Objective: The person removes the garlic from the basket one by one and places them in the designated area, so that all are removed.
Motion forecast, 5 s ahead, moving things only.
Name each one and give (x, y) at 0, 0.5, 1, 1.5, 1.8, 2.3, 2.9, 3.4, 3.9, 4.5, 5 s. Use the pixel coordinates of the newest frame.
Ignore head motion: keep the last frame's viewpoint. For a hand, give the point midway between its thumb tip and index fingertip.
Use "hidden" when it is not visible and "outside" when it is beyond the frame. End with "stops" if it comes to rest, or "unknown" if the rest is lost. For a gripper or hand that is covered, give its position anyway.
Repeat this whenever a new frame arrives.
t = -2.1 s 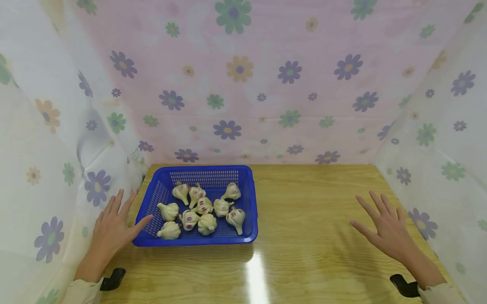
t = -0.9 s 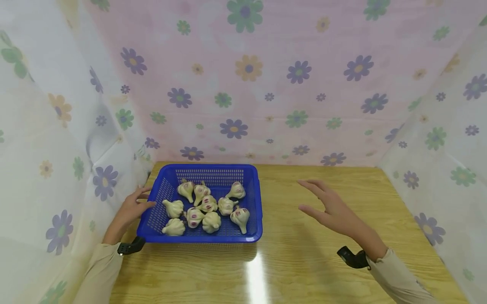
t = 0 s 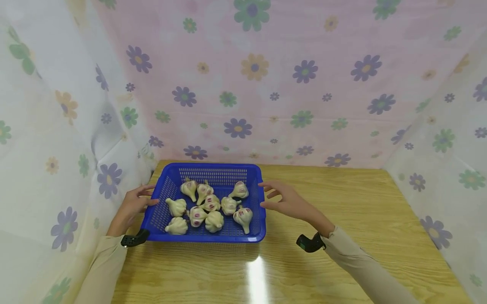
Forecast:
white garlic bulb: (243, 218) (243, 218) (242, 218) (239, 219) (235, 214) (235, 207) (245, 195) (255, 187) (265, 183) (274, 178) (279, 179)
right hand: (265, 195) (245, 202) (238, 213) (238, 214) (238, 210) (236, 200) (245, 187) (257, 179) (267, 175) (276, 171) (281, 172)

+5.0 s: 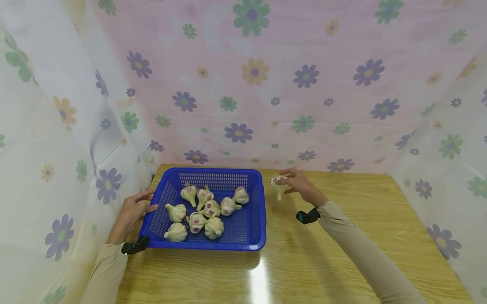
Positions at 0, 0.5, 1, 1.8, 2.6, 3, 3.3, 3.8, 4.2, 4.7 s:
right hand: (282, 178) (282, 178) (285, 180) (284, 183) (286, 179) (283, 176) (276, 174) (260, 176) (247, 183) (234, 192)

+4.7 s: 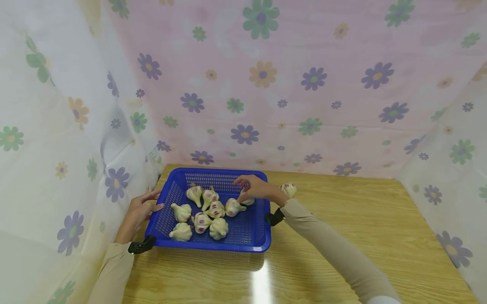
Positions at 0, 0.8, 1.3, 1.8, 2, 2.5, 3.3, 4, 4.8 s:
white garlic bulb: (233, 207) (232, 207) (231, 207) (231, 208) (231, 208) (232, 205) (238, 195) (250, 187) (264, 180)
right hand: (239, 193) (231, 204) (232, 209) (232, 210) (231, 210) (232, 207) (239, 194) (251, 186) (265, 178)

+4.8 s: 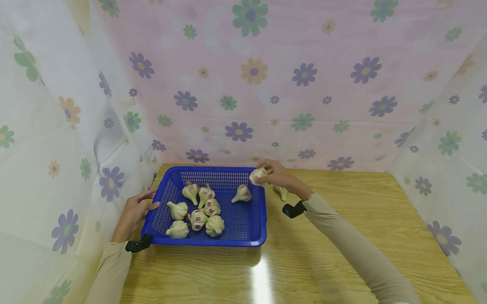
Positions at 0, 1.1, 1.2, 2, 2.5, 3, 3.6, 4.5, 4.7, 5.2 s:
white garlic bulb: (258, 177) (275, 174) (278, 174) (293, 178) (300, 182) (303, 188) stops
right hand: (260, 174) (278, 172) (280, 172) (297, 174) (304, 177) (307, 183) (310, 184) (311, 176) (307, 173) (296, 171)

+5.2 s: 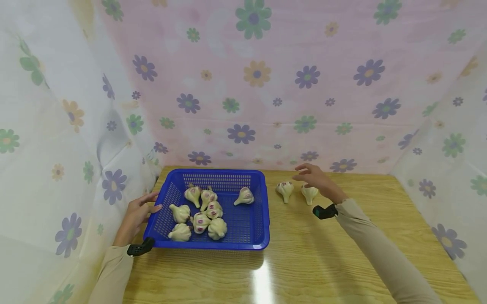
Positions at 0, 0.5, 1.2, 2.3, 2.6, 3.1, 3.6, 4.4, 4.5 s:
white garlic bulb: (245, 197) (245, 197) (245, 197) (245, 198) (242, 200) (238, 200) (236, 202) (230, 201) (227, 203)
right hand: (299, 173) (286, 174) (266, 177) (242, 190) (240, 194) (238, 198) (236, 201) (231, 201) (230, 202)

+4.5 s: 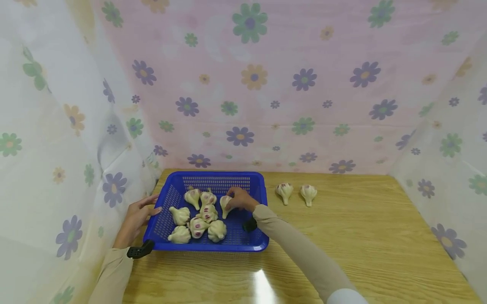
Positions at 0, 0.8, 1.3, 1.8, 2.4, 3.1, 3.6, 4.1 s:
white garlic bulb: (227, 204) (231, 198) (239, 193) (250, 187) (267, 184) (285, 183) (298, 183) (313, 185)
right hand: (230, 204) (232, 197) (241, 192) (253, 187) (269, 184) (288, 183) (300, 181) (316, 182)

